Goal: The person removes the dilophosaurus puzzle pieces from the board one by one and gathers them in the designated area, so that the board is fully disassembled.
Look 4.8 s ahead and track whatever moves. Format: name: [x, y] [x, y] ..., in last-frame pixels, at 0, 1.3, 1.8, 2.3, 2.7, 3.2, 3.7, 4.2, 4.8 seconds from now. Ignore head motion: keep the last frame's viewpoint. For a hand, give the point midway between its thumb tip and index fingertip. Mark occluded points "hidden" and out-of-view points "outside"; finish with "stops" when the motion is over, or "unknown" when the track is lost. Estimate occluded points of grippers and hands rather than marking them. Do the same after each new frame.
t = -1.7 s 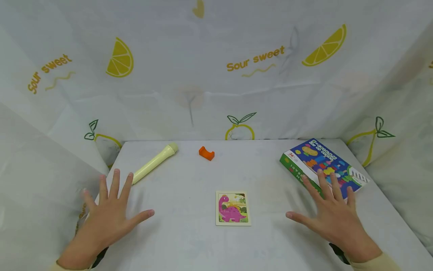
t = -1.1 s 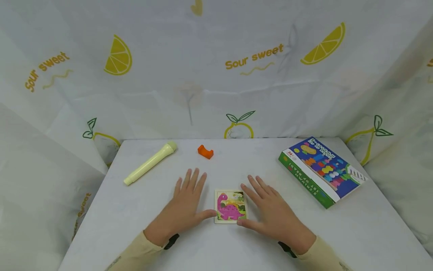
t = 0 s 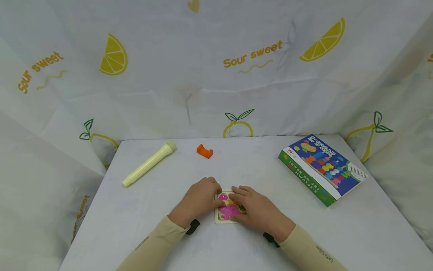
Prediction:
puzzle piece with pink dinosaur head: [223, 197] [224, 197] [223, 196] [202, 193] [168, 188] stops
left hand: [228, 201] [229, 197] [226, 193] [206, 188] [172, 184] [171, 184] [204, 186] [236, 199] [237, 199]
right hand: [234, 208] [235, 208] [234, 209] [234, 209] [234, 209] [239, 207] [241, 209] [243, 208] [244, 206]

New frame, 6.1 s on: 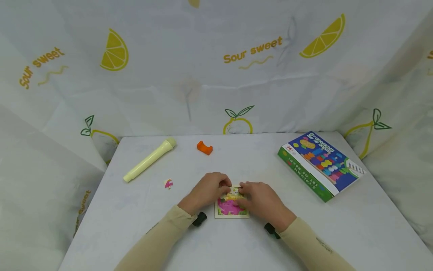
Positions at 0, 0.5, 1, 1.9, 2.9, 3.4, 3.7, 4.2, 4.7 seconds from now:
cream puzzle piece with pink tab: [233, 191] [231, 190] [189, 180] [182, 179] stops
puzzle corner piece with dark green foliage: [239, 192] [239, 192] [239, 192] [239, 192] [239, 192] [241, 192] [240, 192] [221, 184] [197, 175]
left hand: [236, 190] [233, 187] [192, 178] [225, 185] [245, 195] [244, 190] [245, 190] [225, 179] [202, 172]

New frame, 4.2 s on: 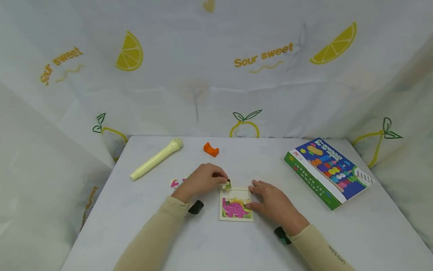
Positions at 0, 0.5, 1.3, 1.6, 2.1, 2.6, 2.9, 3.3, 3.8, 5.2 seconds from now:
puzzle corner piece with dark green foliage: [227, 185] [204, 176] stops
pink and green puzzle edge piece: [227, 203] [227, 203] [227, 203] [227, 203] [227, 203] [229, 203] [228, 202] [227, 202] [210, 197] [175, 197]
left hand: [232, 181] [208, 173] [225, 186] [232, 203] [232, 206] [232, 203] [232, 201] [233, 201] [213, 195] [181, 193]
right hand: [254, 198] [253, 199] [242, 209] [242, 209] [242, 209] [242, 208] [242, 208] [243, 209] [241, 209] [248, 208]

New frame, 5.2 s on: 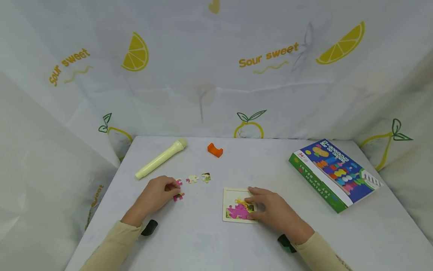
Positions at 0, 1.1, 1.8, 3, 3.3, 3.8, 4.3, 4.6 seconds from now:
pink and yellow puzzle center piece: [240, 205] [240, 205] [240, 205] [240, 204] [235, 200] [193, 194] stops
left hand: [185, 193] [246, 206] [246, 205] [245, 198] [239, 193] [198, 188] [196, 187] [210, 187]

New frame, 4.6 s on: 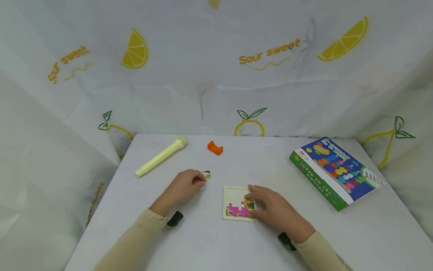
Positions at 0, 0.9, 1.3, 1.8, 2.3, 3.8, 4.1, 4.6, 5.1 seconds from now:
yellow and green puzzle edge piece: [249, 204] [249, 204] [249, 204] [250, 203] [249, 203] [211, 186] [203, 187] stops
left hand: [210, 185] [252, 206] [253, 204] [253, 202] [253, 201] [215, 185] [206, 184] [206, 185] [230, 199]

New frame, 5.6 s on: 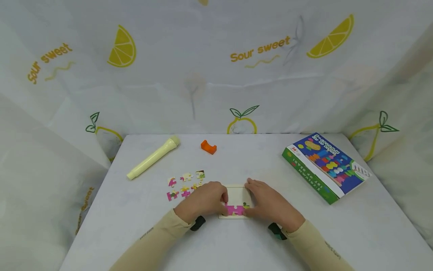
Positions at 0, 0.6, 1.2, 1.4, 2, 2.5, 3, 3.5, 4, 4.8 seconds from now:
pink and green puzzle corner piece: [229, 210] [229, 210] [229, 210] [229, 210] [228, 209] [212, 207] [170, 207] stops
left hand: [232, 211] [232, 210] [232, 210] [232, 210] [232, 208] [215, 203] [174, 202] [174, 202] [206, 194] [240, 213]

